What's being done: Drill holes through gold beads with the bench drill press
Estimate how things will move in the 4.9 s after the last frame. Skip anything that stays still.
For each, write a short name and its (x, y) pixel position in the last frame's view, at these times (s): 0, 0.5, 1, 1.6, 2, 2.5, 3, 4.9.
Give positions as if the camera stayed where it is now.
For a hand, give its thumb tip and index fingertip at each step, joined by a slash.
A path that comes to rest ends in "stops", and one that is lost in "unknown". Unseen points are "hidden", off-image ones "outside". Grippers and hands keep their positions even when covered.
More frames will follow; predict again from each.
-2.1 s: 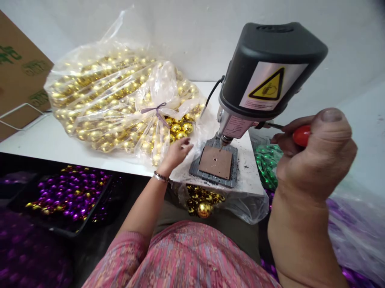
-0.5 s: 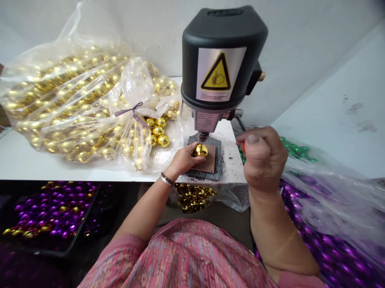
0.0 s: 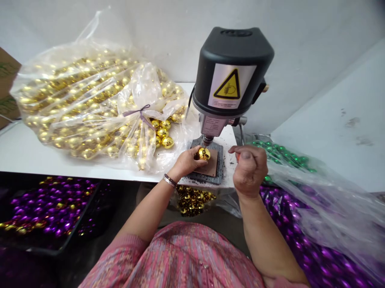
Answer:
drill press lever with red knob: (240, 154) (264, 133) (265, 130) (260, 136) (261, 135) (261, 136) (250, 144) (267, 129)
gold bead: (168, 142) (168, 142) (167, 141) (175, 139) (192, 152) (199, 152) (203, 154) hidden
left hand: (206, 162)/(204, 150) (206, 162)/(203, 151) (171, 143)/(168, 138) (178, 143)/(172, 134) (194, 160)/(189, 146) (201, 160)/(198, 146) (203, 161)/(204, 147) unknown
right hand: (243, 153)/(234, 151) (273, 119)/(250, 134) (278, 108)/(252, 126) (267, 119)/(247, 133) (278, 114)/(251, 133) (277, 113)/(248, 130) (254, 136)/(245, 146) (278, 111)/(254, 127)

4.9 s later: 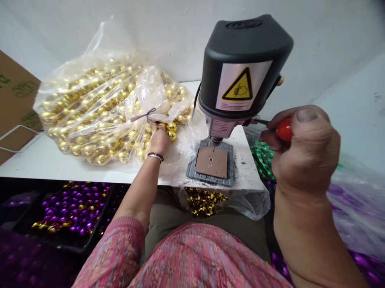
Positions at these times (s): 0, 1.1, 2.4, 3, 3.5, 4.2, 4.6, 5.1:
drill press lever with red knob: (285, 130) (282, 134) (276, 143) (256, 155) (265, 151) (277, 141) (275, 145) (273, 146)
gold bead: hidden (192, 153) (212, 156) (213, 156) (213, 157) hidden hidden hidden
gold bead: hidden (175, 156) (175, 156) (175, 156) (175, 156) (174, 155) (179, 154) (204, 155)
right hand: (299, 110)/(269, 127) (301, 116)/(269, 131) (280, 125)/(266, 140) (258, 150)/(248, 156) (272, 140)/(255, 146) (289, 123)/(264, 135) (286, 127)/(264, 140) (286, 129)/(260, 140)

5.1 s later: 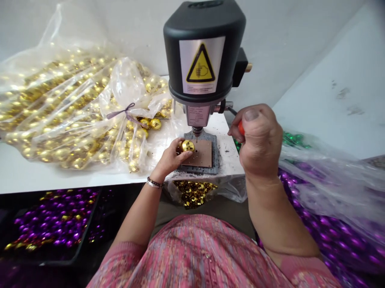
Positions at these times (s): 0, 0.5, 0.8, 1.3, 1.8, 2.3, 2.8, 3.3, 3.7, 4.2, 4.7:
drill press lever with red knob: (242, 128) (242, 129) (241, 129) (233, 135) (231, 141) (248, 117) (245, 126) (243, 132) (240, 135) (238, 139) (237, 140)
gold bead: (187, 146) (193, 148) (198, 146) (197, 147) (196, 147) (192, 159) hidden hidden hidden hidden hidden
gold bead: hidden hidden hidden hidden hidden hidden hidden hidden (163, 147) (163, 147) (172, 141)
left hand: (190, 152)/(185, 141) (195, 153)/(192, 141) (200, 154)/(198, 139) (200, 154)/(199, 141) (200, 154)/(200, 145) (198, 168)/(198, 154) (147, 144)/(145, 137) (112, 149)/(115, 144) (130, 155)/(124, 151) (137, 152)/(128, 147) (172, 145)/(170, 136)
right hand: (249, 109)/(232, 124) (250, 110)/(232, 125) (247, 112)/(233, 128) (232, 134)/(227, 141) (230, 142)/(223, 141) (256, 89)/(242, 110) (247, 108)/(237, 123) (242, 120)/(234, 129) (241, 127)/(233, 131) (239, 129)/(231, 134) (237, 132)/(230, 134)

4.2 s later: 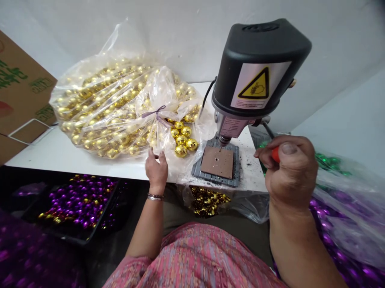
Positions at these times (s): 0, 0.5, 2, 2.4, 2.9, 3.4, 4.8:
drill press lever with red knob: (276, 154) (275, 155) (273, 155) (271, 152) (264, 155) (260, 155) (284, 145)
gold bead: (191, 145) (193, 145) (217, 155) (218, 155) (219, 155) (219, 155) hidden
left hand: (161, 151)/(152, 146) (192, 149)/(191, 140) (216, 162)/(216, 146) (218, 164)/(220, 147) (219, 164)/(219, 148) (219, 164)/(220, 150) (184, 160)/(187, 153)
right hand: (280, 145)/(268, 148) (277, 147)/(265, 148) (279, 147)/(262, 148) (272, 145)/(263, 153) (267, 150)/(258, 155) (260, 154)/(254, 154) (297, 128)/(275, 140)

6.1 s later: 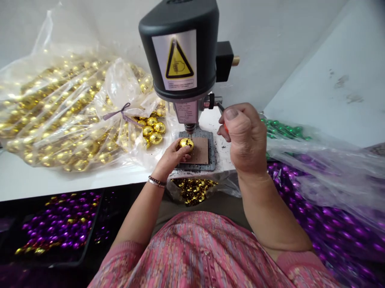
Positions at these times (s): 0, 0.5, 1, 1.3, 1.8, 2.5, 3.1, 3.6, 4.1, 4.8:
drill press lever with red knob: (227, 126) (226, 127) (222, 134) (222, 137) (234, 99) (235, 108) (234, 97) (237, 50) (237, 78) (221, 129)
gold bead: (186, 145) (193, 144) (192, 144) (192, 145) (189, 152) hidden hidden hidden hidden hidden
gold bead: (156, 138) (156, 138) (156, 138) (156, 138) (156, 138) (157, 138) (180, 145) (187, 143) (193, 145) (194, 144)
left hand: (191, 147)/(190, 142) (196, 150)/(192, 136) (196, 151)/(194, 140) (197, 151)/(194, 140) (195, 159)/(192, 146) (159, 143)/(155, 136) (183, 146)/(178, 139) (192, 147)/(185, 137) (196, 153)/(192, 137) (196, 153)/(192, 137)
right hand: (229, 109)/(219, 123) (228, 110)/(219, 124) (223, 129)/(216, 136) (221, 138)/(214, 138) (244, 62)/(227, 100) (243, 82)/(225, 108) (239, 64)/(224, 101) (245, 4)/(229, 52) (236, 45)/(230, 78) (220, 125)/(214, 134)

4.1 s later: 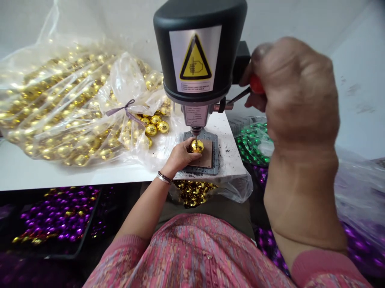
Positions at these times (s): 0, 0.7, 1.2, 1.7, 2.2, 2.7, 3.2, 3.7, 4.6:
drill press lever with red knob: (257, 83) (231, 136) (229, 142) (250, 111) (248, 118) (244, 126) (253, 101) (253, 99) (228, 144)
gold bead: (197, 146) (197, 146) (198, 147) (193, 155) hidden hidden hidden hidden hidden
gold bead: (163, 127) (163, 127) (163, 127) (163, 127) (162, 128) (164, 128) (190, 146) (197, 146) (197, 146)
left hand: (200, 155)/(196, 138) (199, 156)/(196, 138) (200, 156)/(196, 139) (197, 165)/(196, 147) (160, 128)/(158, 123) (168, 130)/(162, 125) (193, 150)/(191, 143) (199, 153)/(195, 138) (200, 154)/(196, 139)
right hand: (262, 46)/(248, 82) (231, 132)/(223, 140) (228, 140)/(218, 134) (262, 70)/(234, 106) (257, 87)/(232, 113) (253, 99)/(230, 118) (262, 58)/(239, 103) (258, 57)/(248, 106) (225, 144)/(218, 142)

